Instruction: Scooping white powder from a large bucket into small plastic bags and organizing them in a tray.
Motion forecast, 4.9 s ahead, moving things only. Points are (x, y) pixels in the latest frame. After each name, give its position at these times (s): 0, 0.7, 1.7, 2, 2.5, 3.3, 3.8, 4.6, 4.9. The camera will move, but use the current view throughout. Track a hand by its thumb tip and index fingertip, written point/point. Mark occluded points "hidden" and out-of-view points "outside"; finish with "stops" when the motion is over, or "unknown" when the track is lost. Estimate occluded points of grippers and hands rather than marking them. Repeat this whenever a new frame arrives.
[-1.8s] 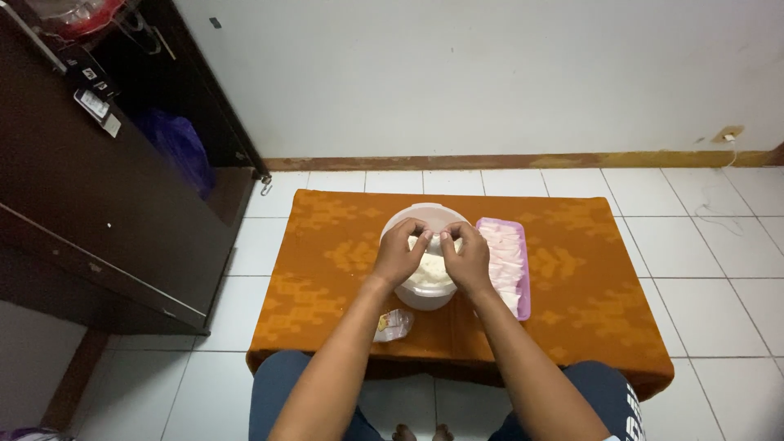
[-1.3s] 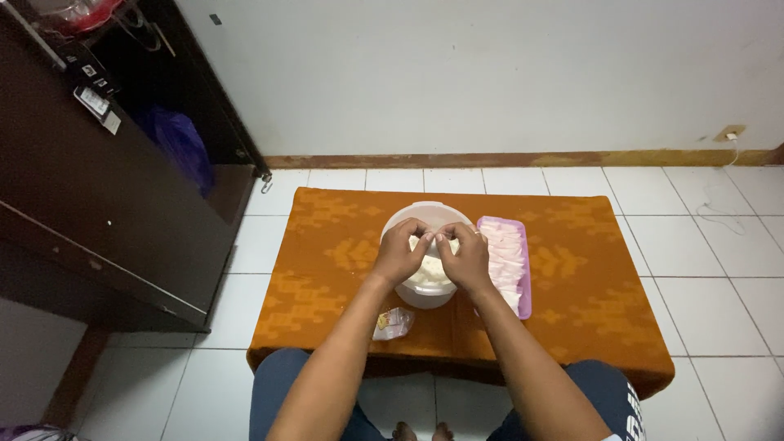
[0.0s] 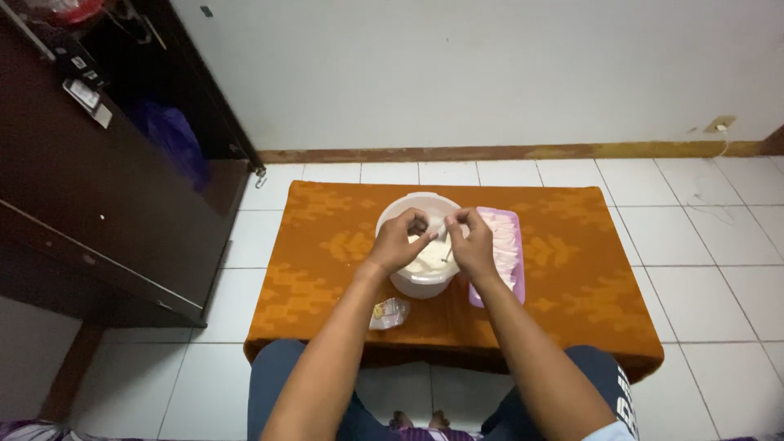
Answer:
small plastic bag of white powder: (437, 228) (496, 287) hidden hidden hidden hidden hidden hidden hidden
pack of empty plastic bags with yellow label: (388, 314) (388, 314) (390, 312) (399, 319) (410, 316) (409, 317) (408, 318) (397, 312) (393, 306)
left hand: (433, 237)/(426, 223) (433, 241)/(432, 227) (387, 323)/(383, 293) (395, 327)/(392, 309) (402, 319)/(402, 309) (410, 322)/(409, 312) (411, 320)/(412, 316) (393, 313)/(396, 307) (384, 301)/(388, 291)
right hand: (448, 220)/(450, 221) (501, 293)/(496, 290) (421, 323)/(418, 315) (412, 320)/(413, 314) (421, 323)/(421, 319) (421, 325)/(422, 321) (421, 324)/(424, 320) (439, 305)/(441, 310) (442, 307)/(442, 306)

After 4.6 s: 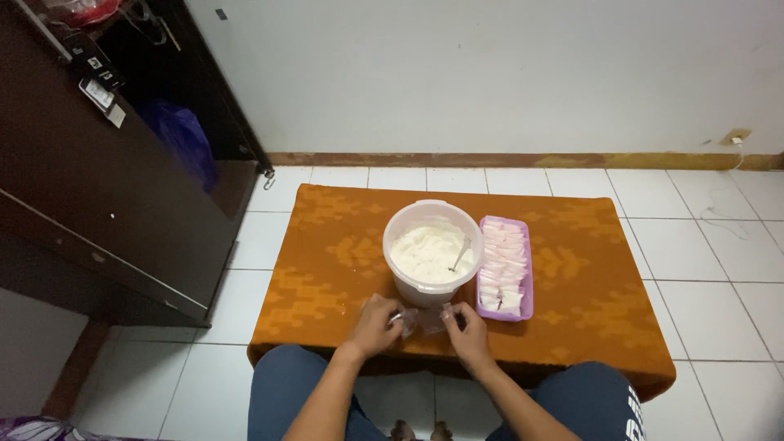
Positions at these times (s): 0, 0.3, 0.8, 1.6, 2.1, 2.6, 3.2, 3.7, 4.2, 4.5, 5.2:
small clear plastic bag: (432, 321) (436, 318) (429, 327) (432, 331) (432, 332) (434, 333) (433, 331) (434, 335) stops
left hand: (399, 322)/(401, 316) (390, 309)/(394, 299) (423, 326)/(422, 321) (427, 338)/(425, 338) (428, 337)/(420, 341) (430, 338)/(426, 342) (431, 333)/(424, 340) (430, 341)/(424, 344) (433, 337)/(430, 338) (433, 328)/(432, 323) (426, 329)/(432, 325)
right hand: (444, 315)/(446, 320) (447, 316)/(448, 315) (434, 328)/(434, 313) (436, 329)/(438, 321) (432, 332)/(434, 332) (434, 334)/(437, 333) (436, 331)/(435, 331) (440, 336)/(442, 338) (437, 334)/(434, 332) (436, 329)/(436, 334) (435, 340)/(438, 333)

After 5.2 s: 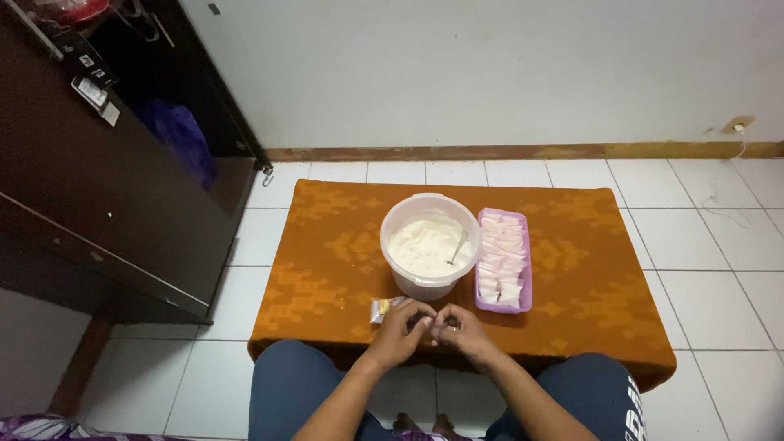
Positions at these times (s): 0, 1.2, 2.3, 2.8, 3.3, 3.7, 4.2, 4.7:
small clear plastic bag: (432, 331) (440, 333) (413, 311) (407, 307) (401, 259) (426, 232) (428, 235) (434, 234)
metal spoon: (457, 247) (457, 247) (453, 251) (444, 255) (474, 249) (483, 245) (494, 214) (471, 221)
left hand: (426, 322)/(432, 318) (441, 341)/(440, 320) (425, 315)/(420, 297) (421, 310)/(414, 291) (423, 257)/(410, 238) (442, 241)/(436, 223) stops
right hand: (435, 334)/(438, 326) (442, 325)/(442, 323) (448, 252)/(448, 256) (447, 250)/(447, 252) (496, 242)/(486, 241) (509, 241)/(497, 240) (528, 201)/(517, 202) (495, 208)/(483, 210)

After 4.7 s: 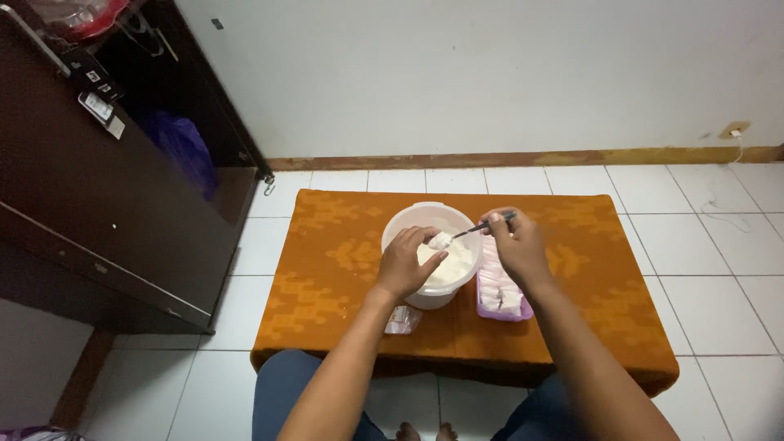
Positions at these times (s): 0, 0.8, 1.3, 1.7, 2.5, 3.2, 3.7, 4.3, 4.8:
small clear plastic bag: (432, 244) (421, 233) (418, 230) (421, 223) (429, 234) (430, 232) (426, 230) stops
metal spoon: (469, 230) (458, 233) (452, 262) (475, 261) (489, 208) (450, 226) (464, 224) (463, 255) (478, 254)
left hand: (443, 256)/(437, 235) (429, 239)/(423, 225) (427, 234)/(419, 219) (431, 223)/(426, 210) (443, 243)/(430, 225) (439, 239)/(432, 225) (435, 234)/(424, 218) stops
right hand: (493, 218)/(481, 220) (469, 236)/(465, 234) (469, 252)/(462, 255) (499, 255)/(487, 255) (523, 192)/(510, 197) (463, 224)/(457, 221) (475, 224)/(474, 224) (483, 247)/(474, 249) (509, 248)/(497, 247)

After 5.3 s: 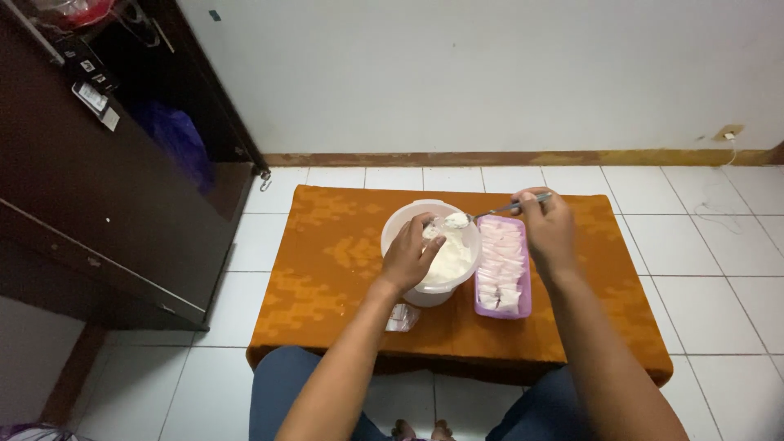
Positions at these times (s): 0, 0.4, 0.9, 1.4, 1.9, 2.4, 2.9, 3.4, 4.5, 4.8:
metal spoon: (492, 211) (459, 220) (455, 217) (470, 232) (455, 267) stops
right hand: (525, 198)/(514, 200) (477, 212)/(468, 214) (468, 220)/(463, 218) (484, 227)/(482, 226) (452, 242)/(454, 230) (444, 226)/(443, 224) (452, 222)/(451, 222) (454, 221)/(452, 224) (448, 230)/(447, 234) (443, 235)/(442, 235)

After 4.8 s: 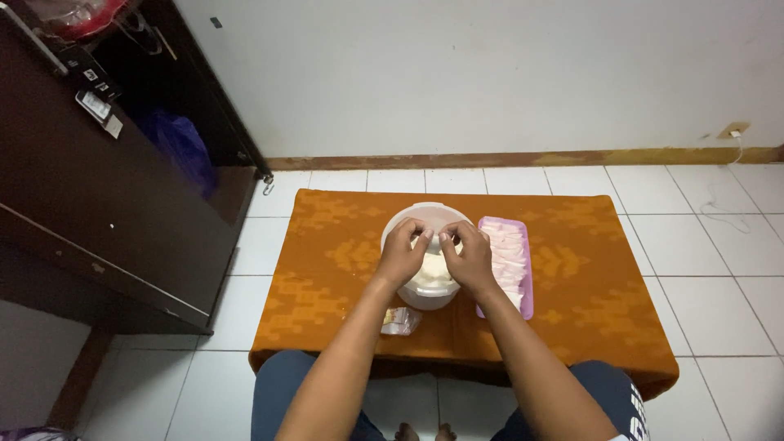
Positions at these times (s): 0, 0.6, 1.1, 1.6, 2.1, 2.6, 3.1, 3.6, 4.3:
small clear plastic bag: (435, 243) (435, 245) (437, 240) (444, 237) (510, 281) (507, 303) (496, 307) (491, 303) (489, 301)
right hand: (442, 237)/(441, 237) (441, 237)/(442, 240) (444, 232)/(446, 235) (450, 230)/(451, 229) (521, 277)/(521, 269) (514, 301)/(507, 303) (495, 314)/(492, 316) (493, 313)/(490, 312) (493, 316)/(486, 306)

